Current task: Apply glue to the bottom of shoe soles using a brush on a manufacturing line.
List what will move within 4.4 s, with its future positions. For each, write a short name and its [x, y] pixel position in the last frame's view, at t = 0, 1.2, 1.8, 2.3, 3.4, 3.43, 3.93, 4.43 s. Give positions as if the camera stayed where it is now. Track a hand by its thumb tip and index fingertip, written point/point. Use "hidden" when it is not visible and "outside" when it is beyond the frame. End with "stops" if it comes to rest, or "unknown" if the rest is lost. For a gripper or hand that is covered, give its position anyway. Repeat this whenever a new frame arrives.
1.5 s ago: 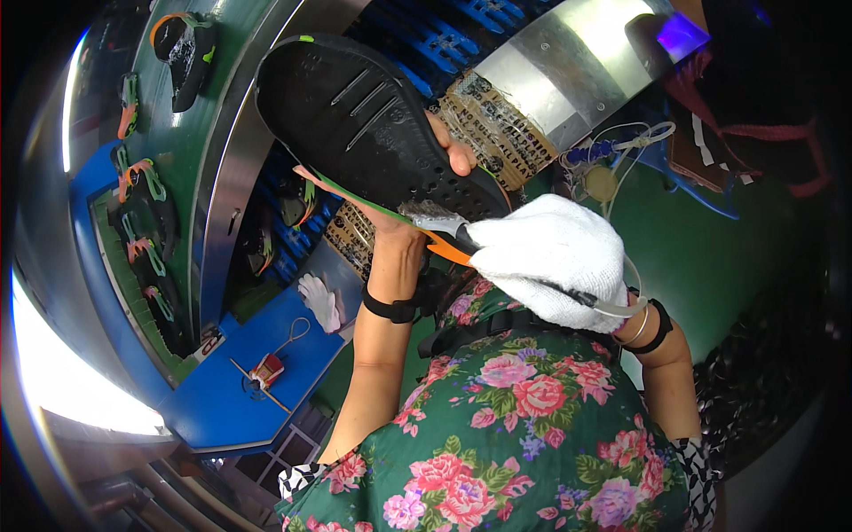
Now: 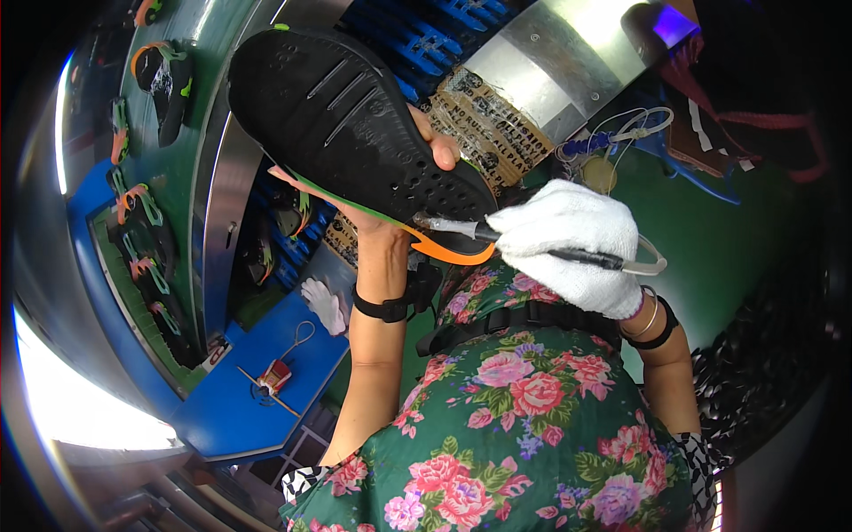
black shoe sole with orange and green trim: [357, 144] [354, 130] [360, 126] [368, 114] [348, 132] [347, 131] [360, 125] [379, 109]
glue brush with black handle and tube: [490, 233] [509, 236] [506, 241] [506, 238] [508, 228] [509, 228] [508, 252] [514, 246]
left hand: [272, 188]/[378, 94] [340, 154]/[429, 125] [274, 187]/[419, 127] [262, 196]/[410, 66] [350, 139]/[404, 114] [351, 138]/[405, 115] [354, 134]/[428, 113] [339, 124]/[441, 102]
right hand: [517, 254]/[510, 238] [536, 255]/[532, 234] [534, 272]/[532, 264] [533, 280]/[526, 274] [534, 268]/[528, 253] [534, 269]/[527, 256] [533, 299]/[517, 290] [539, 295]/[528, 284]

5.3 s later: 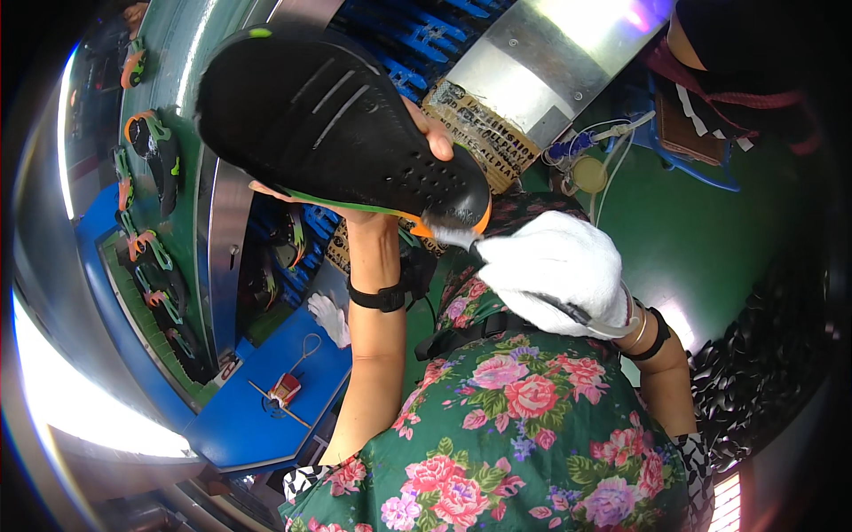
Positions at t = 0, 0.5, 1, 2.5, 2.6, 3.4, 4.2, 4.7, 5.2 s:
black shoe sole with orange and green trim: [346, 136] [353, 147] [427, 139] [456, 156] [461, 157] [418, 150] [401, 133] [370, 122] [345, 132]
glue brush with black handle and tube: [479, 249] [475, 265] [474, 251] [489, 180] [490, 184] [425, 163] [432, 160] [422, 230] [435, 236]
left hand: [285, 189]/[399, 118] [271, 176]/[392, 118] [308, 128]/[454, 99] [440, 158]/[468, 146] [444, 166]/[466, 155] [383, 165]/[472, 129] [368, 161]/[457, 100] [335, 154]/[437, 83] [319, 151]/[401, 85]
right hand: [510, 275]/[507, 266] [513, 291]/[504, 282] [501, 296]/[480, 286] [500, 199]/[485, 184] [501, 204]/[487, 188] [473, 229]/[434, 210] [471, 222]/[440, 198] [463, 257]/[433, 249] [466, 273]/[445, 269]

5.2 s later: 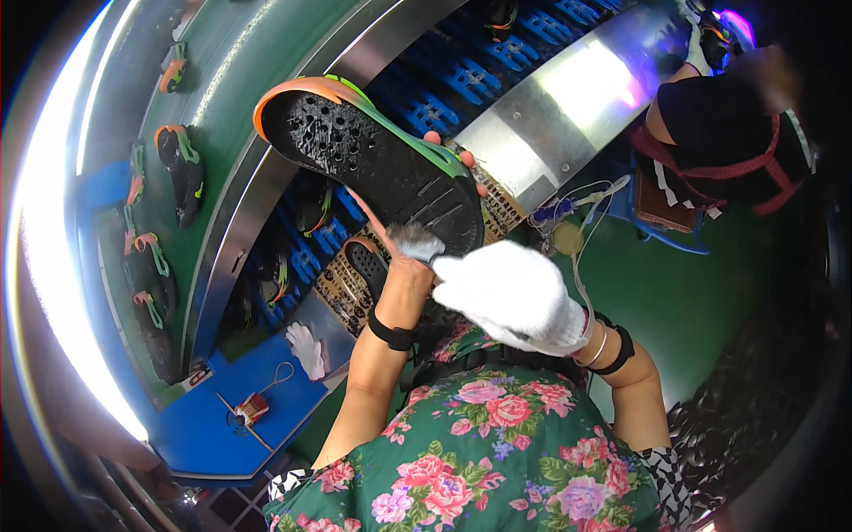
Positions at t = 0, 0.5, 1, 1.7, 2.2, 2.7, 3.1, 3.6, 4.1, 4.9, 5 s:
black shoe sole with orange and green trim: [377, 166] [382, 164] [409, 163] [481, 185] [485, 203] [449, 185] [455, 196] [384, 199] [354, 222] [342, 184] [304, 158]
glue brush with black handle and tube: [442, 263] [455, 265] [452, 278] [454, 281] [452, 311] [465, 259] [499, 174] [577, 270] [557, 237] [540, 221] [531, 223]
left hand: [349, 178]/[430, 137] [338, 185]/[421, 132] [353, 182]/[453, 153] [403, 189]/[449, 188] [414, 196]/[451, 200] [395, 181]/[442, 173] [409, 195]/[466, 194] [360, 226]/[415, 223] [363, 263]/[375, 214] [282, 270]/[374, 175] [223, 237]/[338, 129]
right hand: [463, 299]/[448, 290] [482, 297]/[472, 278] [471, 311]/[454, 301] [483, 323]/[459, 309] [483, 338]/[466, 329] [486, 274]/[483, 259] [505, 205]/[490, 193] [595, 276]/[605, 258] [573, 242]/[572, 227] [553, 222]/[552, 209] [546, 223]/[543, 211]

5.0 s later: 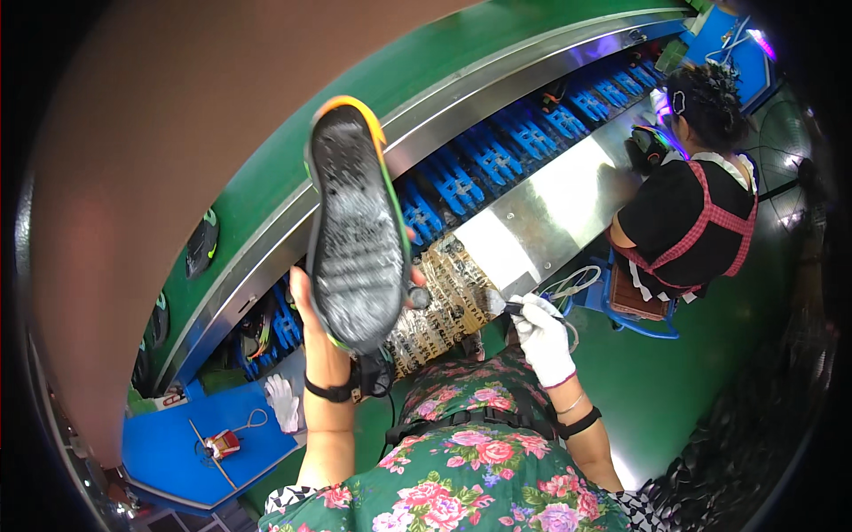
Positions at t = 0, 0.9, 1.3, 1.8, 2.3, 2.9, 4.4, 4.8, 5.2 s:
black shoe sole with orange and green trim: hidden hidden hidden [372, 26] [331, 252] [422, 300] [415, 279] [403, 278] [404, 282]
glue brush with black handle and tube: [515, 309] [490, 294] [498, 292] [483, 290] [501, 293] [473, 309] [416, 297] [412, 316] [433, 311]
left hand: [278, 267]/[382, 206] [365, 46]/[409, 37] [430, 2]/[417, 1] [323, 38]/[336, 40] [341, 271]/[351, 228] [353, 290]/[435, 281] [384, 302]/[453, 285] [375, 297]/[451, 284] [350, 293]/[449, 284]
right hand: [528, 310]/[527, 299] [503, 296]/[497, 286] [510, 293]/[506, 286] [496, 289]/[489, 280] [515, 296]/[511, 288] [490, 326]/[489, 303] [431, 336]/[418, 318] [439, 352]/[421, 333] [457, 343]/[444, 325]

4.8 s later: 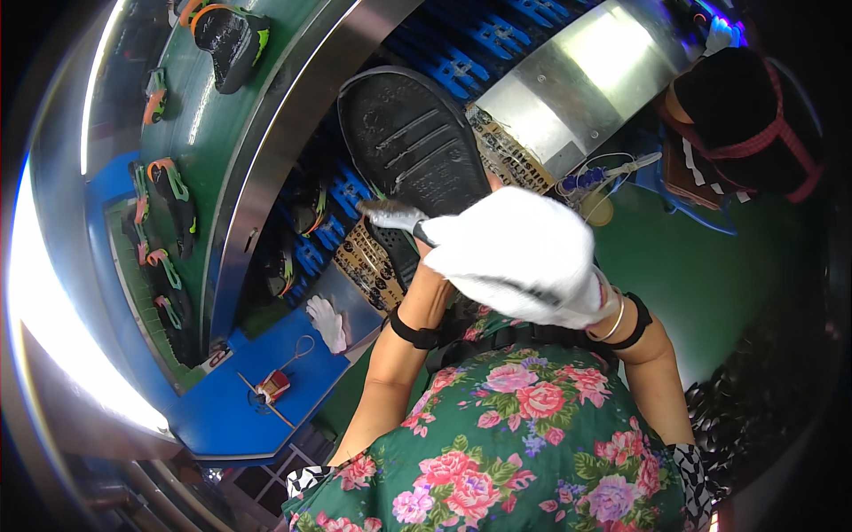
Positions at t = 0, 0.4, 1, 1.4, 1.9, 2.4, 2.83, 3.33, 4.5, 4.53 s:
black shoe sole with orange and green trim: [419, 173] [417, 180] [404, 166] [391, 167] [387, 161] [381, 159] [377, 152] [369, 142] [395, 123] [396, 124]
glue brush with black handle and tube: [426, 231] [452, 220] [451, 257] [465, 256] [478, 254] [494, 242] [489, 251] [500, 241] [501, 260] [508, 258]
left hand: [390, 201]/[479, 172] [357, 205]/[474, 176] [363, 194]/[449, 172] [361, 202]/[443, 168] [348, 183]/[437, 157] [355, 174]/[433, 153] [360, 181]/[435, 149] [369, 162]/[436, 139] [370, 143]/[448, 128] [372, 142]/[449, 127]
right hand: [467, 272]/[439, 253] [490, 259]/[469, 240] [488, 292]/[471, 276] [501, 296]/[483, 279] [511, 288]/[500, 274] [517, 275]/[514, 262] [519, 281]/[513, 266] [528, 273]/[523, 255] [534, 313]/[511, 302] [538, 310]/[517, 298]

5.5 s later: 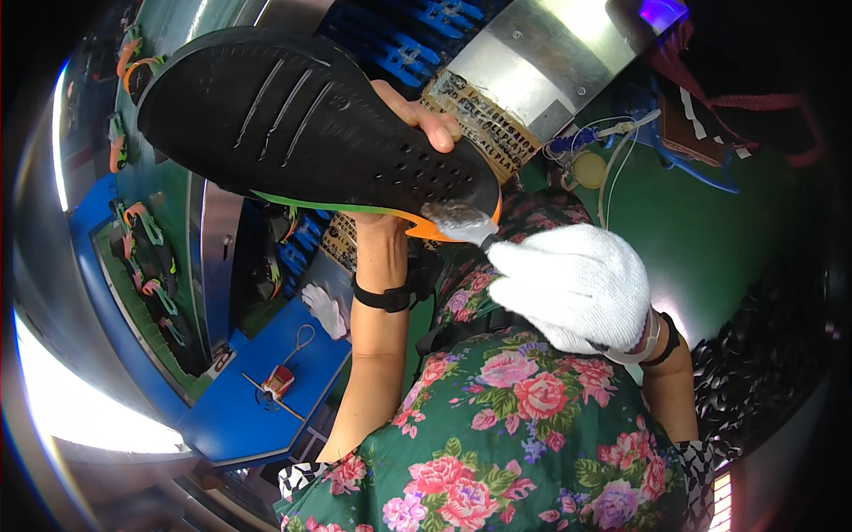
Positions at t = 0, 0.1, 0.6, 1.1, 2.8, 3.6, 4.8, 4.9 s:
black shoe sole with orange and green trim: [326, 136] [324, 138] [322, 136] [321, 139] [316, 128] [314, 126] [376, 113] [390, 105]
glue brush with black handle and tube: [493, 243] [495, 241] [483, 254] [472, 256] [478, 240] [454, 261] [478, 284] [484, 231]
left hand: [342, 151]/[400, 133] [346, 157]/[400, 137] [377, 156]/[413, 131] [375, 147]/[407, 132] [369, 144]/[400, 116] [371, 144]/[404, 121] [371, 118]/[440, 114] [345, 103]/[448, 91]
right hand: [528, 311]/[501, 294] [528, 302]/[506, 285] [515, 312]/[495, 292] [511, 325]/[483, 305] [511, 287]/[495, 280] [501, 325]/[467, 310] [520, 297]/[500, 292] [514, 268]/[496, 262]

